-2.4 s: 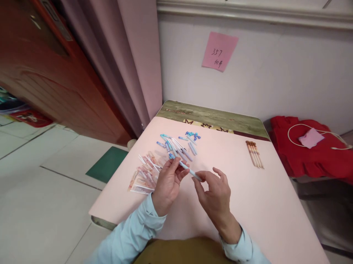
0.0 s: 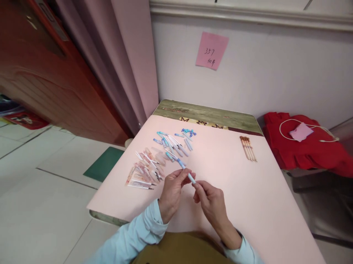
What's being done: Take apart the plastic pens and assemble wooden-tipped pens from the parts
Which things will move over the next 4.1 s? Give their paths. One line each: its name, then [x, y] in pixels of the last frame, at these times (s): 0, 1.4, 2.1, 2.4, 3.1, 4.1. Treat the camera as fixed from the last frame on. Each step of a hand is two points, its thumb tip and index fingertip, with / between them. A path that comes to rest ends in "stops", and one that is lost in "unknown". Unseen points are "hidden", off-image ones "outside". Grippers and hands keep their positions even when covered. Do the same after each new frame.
light blue plastic pen: [188, 174] [177, 164] [178, 154] [181, 155] [185, 159] [187, 169]
small blue pen end cap: hidden hidden [196, 138] [196, 141] [195, 147] [193, 145]
left hand: [189, 169]/[191, 172] [179, 152]/[178, 155] [181, 154]/[182, 153] [184, 157]/[184, 153] [186, 162]/[187, 158] [190, 163]/[194, 165]
right hand: [196, 184]/[191, 186] [204, 139]/[202, 139] [196, 137]/[194, 135] [198, 142]/[193, 137] [195, 147]/[192, 145] [195, 145]/[191, 145]

